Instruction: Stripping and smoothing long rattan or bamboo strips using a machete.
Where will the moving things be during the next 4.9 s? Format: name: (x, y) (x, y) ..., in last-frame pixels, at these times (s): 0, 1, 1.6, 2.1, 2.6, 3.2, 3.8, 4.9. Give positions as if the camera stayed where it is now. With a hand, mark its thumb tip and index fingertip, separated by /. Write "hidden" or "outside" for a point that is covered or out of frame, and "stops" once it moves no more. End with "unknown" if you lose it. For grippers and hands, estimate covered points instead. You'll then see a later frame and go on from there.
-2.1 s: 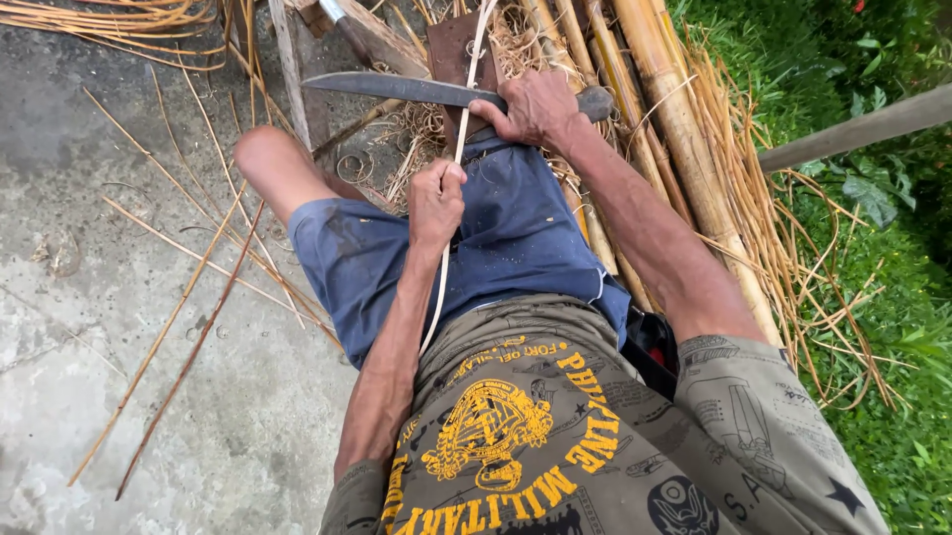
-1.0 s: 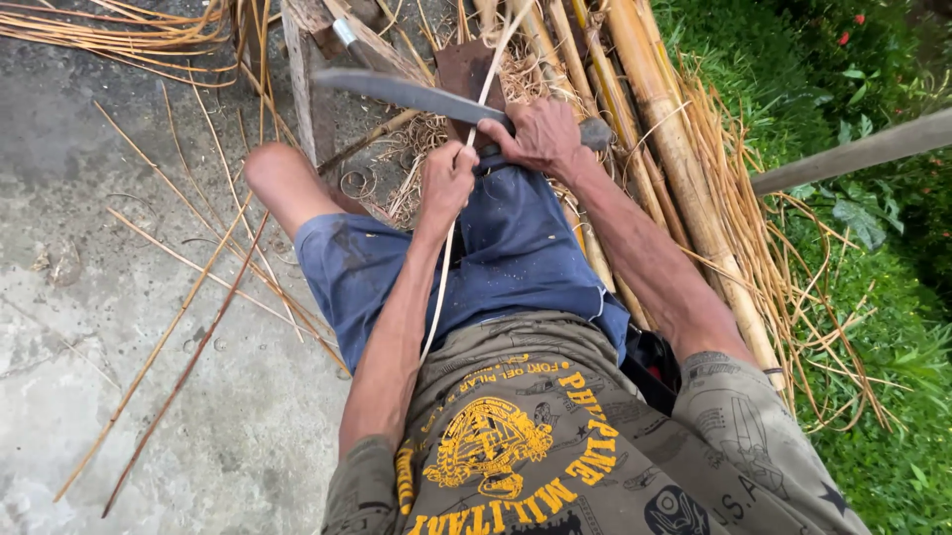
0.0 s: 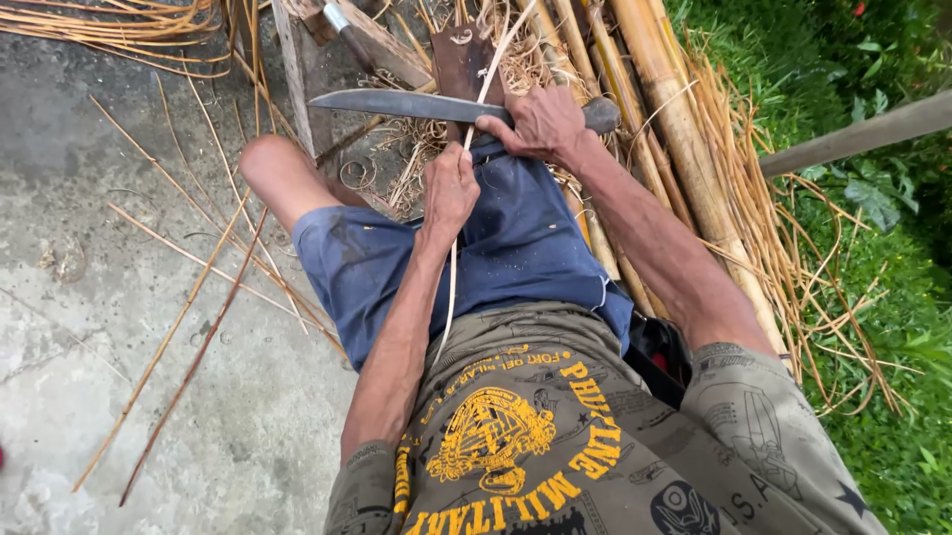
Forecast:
machete: (458, 110) (457, 64) (430, 86) (431, 112) (431, 129) (422, 138) (427, 131) outside
long rattan strip: (467, 146) (470, 150) (470, 143) (453, 168) (457, 202) (454, 201) (456, 195) (438, 183)
curled rattan shaving: hidden (480, 22) (436, 61) (479, 162) (478, 170) (460, 189) (461, 194) (437, 223)
left hand: (466, 152)/(465, 162) (464, 163)/(472, 157) (469, 149)/(482, 140) (452, 142)/(471, 150) (462, 158)/(477, 169) (470, 174)/(476, 179) (463, 170)/(472, 169) (438, 198)/(446, 180)
right hand: (478, 124)/(523, 115) (492, 88)/(518, 42) (486, 136)/(479, 84) (482, 148)/(468, 97) (478, 155)/(463, 110) (473, 166)/(462, 110) (477, 161)/(498, 158) (654, 26)/(649, 69)

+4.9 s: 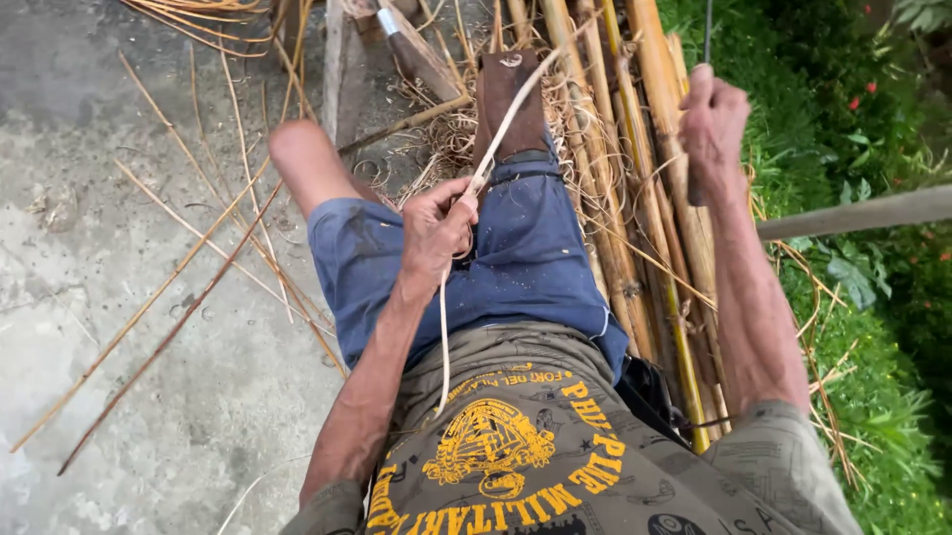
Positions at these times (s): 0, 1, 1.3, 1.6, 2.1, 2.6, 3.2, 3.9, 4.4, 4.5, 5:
machete: (707, 42) (690, 45) (636, 28) (615, 21) (620, 22) (691, 18) outside outside outside outside (523, 13)
long rattan strip: (473, 184) (566, 223) (588, 230) (594, 225) (569, 163) (471, 93) (403, 232) (335, 251) (255, 168) (261, 159) (336, 195)
curled rattan shaving: (466, 223) (365, 144) (280, 101) hidden hidden hidden hidden hidden hidden hidden hidden
left hand: (472, 199)/(481, 183) (385, 145)/(414, 138) (371, 81)/(363, 43) (463, 62)/outside (431, 146)/(444, 133) (182, 135)/(173, 134) (381, 391)/(394, 378) (341, 353)/(342, 351) (277, 221)/(248, 203) (279, 213)/(273, 200) (344, 250)/(352, 234)
right hand: (697, 72)/(684, 111) (634, 90)/(635, 108) (589, 107)/(597, 128) (567, 126)/(589, 155) (589, 174)/(605, 182) (645, 140)/(639, 142) (553, 107)/(560, 116) outside (553, 19)/(561, 36) (557, 37)/(566, 56) (539, 81)/(551, 95)

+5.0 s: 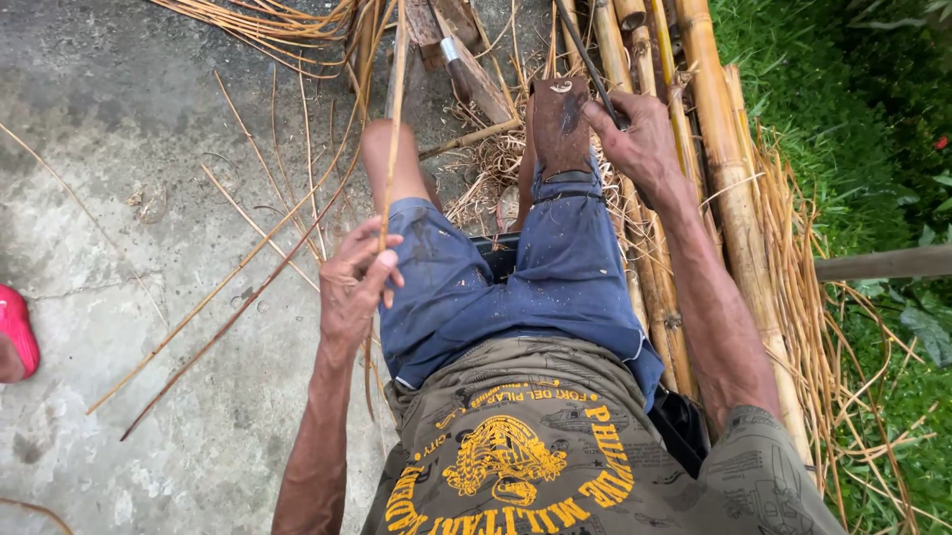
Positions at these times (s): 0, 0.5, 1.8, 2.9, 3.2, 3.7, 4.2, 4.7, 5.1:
machete: (577, 45) (595, 49) (561, 97) (544, 117) (546, 116) (548, 113) (546, 115) (548, 114) (566, 70)
long rattan strip: (387, 201) (490, 237) (523, 193) (548, 162) (551, 158) (543, 176) (532, 199) (527, 213) (523, 223)
left hand: (388, 252)/(396, 239) (468, 293)/(479, 281) (514, 214)/(523, 223) (556, 148)/(555, 169) (554, 160)/(552, 180) (539, 188)/(539, 207) (522, 224)/(521, 243) (511, 249)/(512, 269) (491, 288)/(494, 307)
right hand: (587, 108)/(599, 122) (585, 101)/(571, 113) (595, 132)/(614, 152) (565, 141)/(597, 148) (566, 140)/(598, 150) (566, 136)/(597, 149) (565, 136)/(592, 150) (567, 135)/(593, 152) (593, 114)/(603, 145)

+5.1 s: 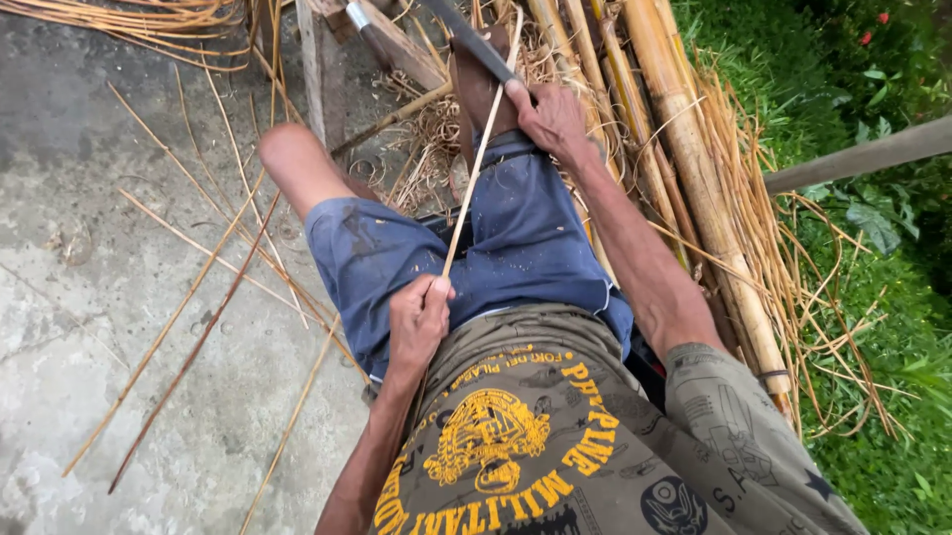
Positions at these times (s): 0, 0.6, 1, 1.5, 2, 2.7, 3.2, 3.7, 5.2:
machete: (479, 48) (472, 104) (471, 104) (480, 83) (554, 20) (488, 76) (479, 102) (482, 94) (477, 86)
long rattan strip: (461, 215) (461, 204) (467, 206) (459, 227) (457, 245) (470, 161) (482, 161) (474, 188) (472, 161)
left hand: (442, 288)/(450, 306) (450, 251)/(456, 271) (459, 246)/(464, 265) (436, 298)/(444, 317) (411, 374)/(417, 391) (466, 173)/(470, 191) (481, 166)/(486, 187) (467, 215)/(473, 235) (468, 177)/(473, 198)
right hand: (516, 89)/(534, 118) (501, 116)/(531, 126) (492, 117)/(536, 123) (500, 101)/(540, 124) (566, 57)/(568, 96) (519, 99)/(534, 130) (499, 118)/(537, 122) (498, 104)/(539, 119) (502, 109)/(538, 121)

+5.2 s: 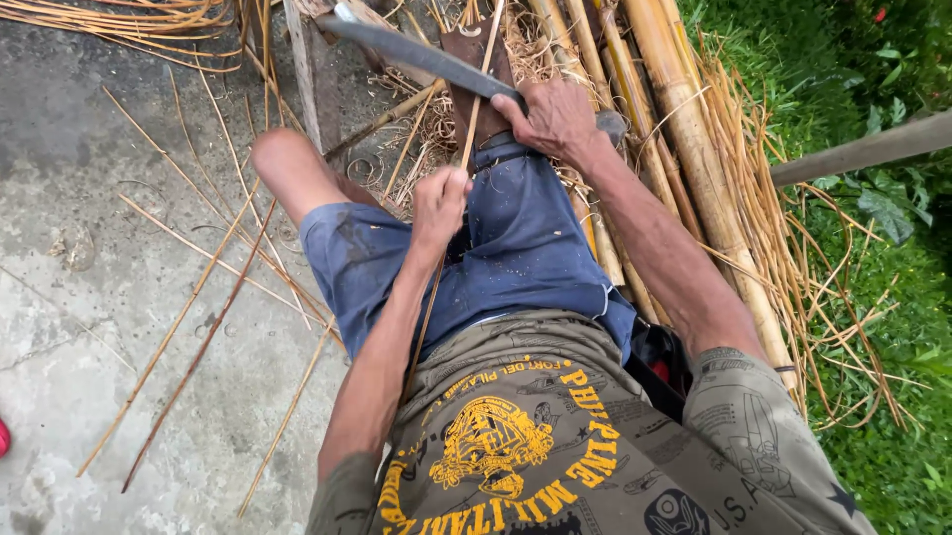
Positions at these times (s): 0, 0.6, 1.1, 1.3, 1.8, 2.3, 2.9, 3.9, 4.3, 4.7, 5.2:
machete: (469, 77) (465, 105) (463, 95) (462, 95) (471, 79) (569, 12) (475, 68) (470, 90) (471, 90) (465, 69) (490, 20)
long rattan strip: (466, 156) (476, 142) (472, 167) (470, 175) (468, 206) (452, 240) (474, 138) (471, 156) (464, 189) (457, 211) (446, 206)
left hand: (461, 173)/(467, 194) (478, 142)/(484, 161) (470, 182)/(476, 201) (467, 194)/(473, 214) (455, 260)/(460, 280) (425, 339)/(429, 352) (470, 146)/(472, 162) (469, 170)/(474, 188) (457, 220)/(462, 239) (437, 282)/(445, 301) (436, 251)/(441, 270)
right hand: (495, 102)/(532, 112) (487, 119)/(529, 121) (488, 114)/(528, 116) (487, 113)/(528, 118) (493, 100)/(529, 118) (572, 50)/(574, 96) (494, 84)/(531, 99) (485, 106)/(529, 110) (489, 96)/(527, 107) (488, 85)/(514, 97) (525, 63)/(543, 95)

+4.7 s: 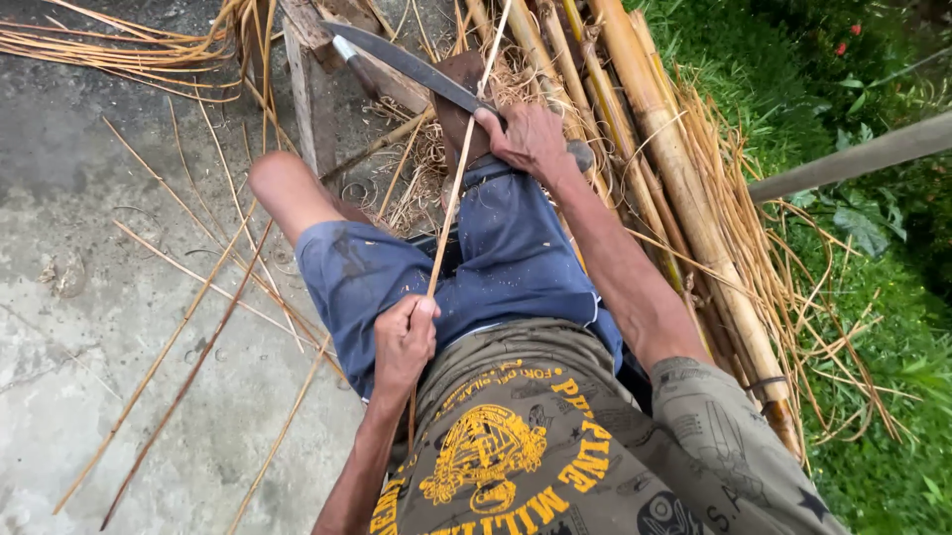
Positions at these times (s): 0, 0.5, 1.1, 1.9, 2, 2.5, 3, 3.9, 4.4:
machete: (452, 91) (475, 44) (460, 114) (468, 59) (514, 29) (465, 86) (455, 102) (463, 96) (463, 92)
long rattan strip: (446, 226) (435, 221) (464, 175) (449, 223) (441, 246) (454, 152) (455, 157) (461, 176) (451, 200)
left hand: (428, 296)/(436, 314) (427, 266)/(432, 284) (464, 185)/(471, 202) (428, 292)/(437, 309) (419, 310)/(427, 328) (460, 115)/(463, 131) (454, 162)/(458, 179) (458, 191)/(463, 209) (445, 233)/(449, 251)
right hand: (475, 105)/(500, 116) (510, 84)/(528, 114) (475, 126)/(521, 130) (496, 81)/(527, 113) (523, 67)/(541, 104) (485, 95)/(524, 119) (479, 110)/(520, 117) stops

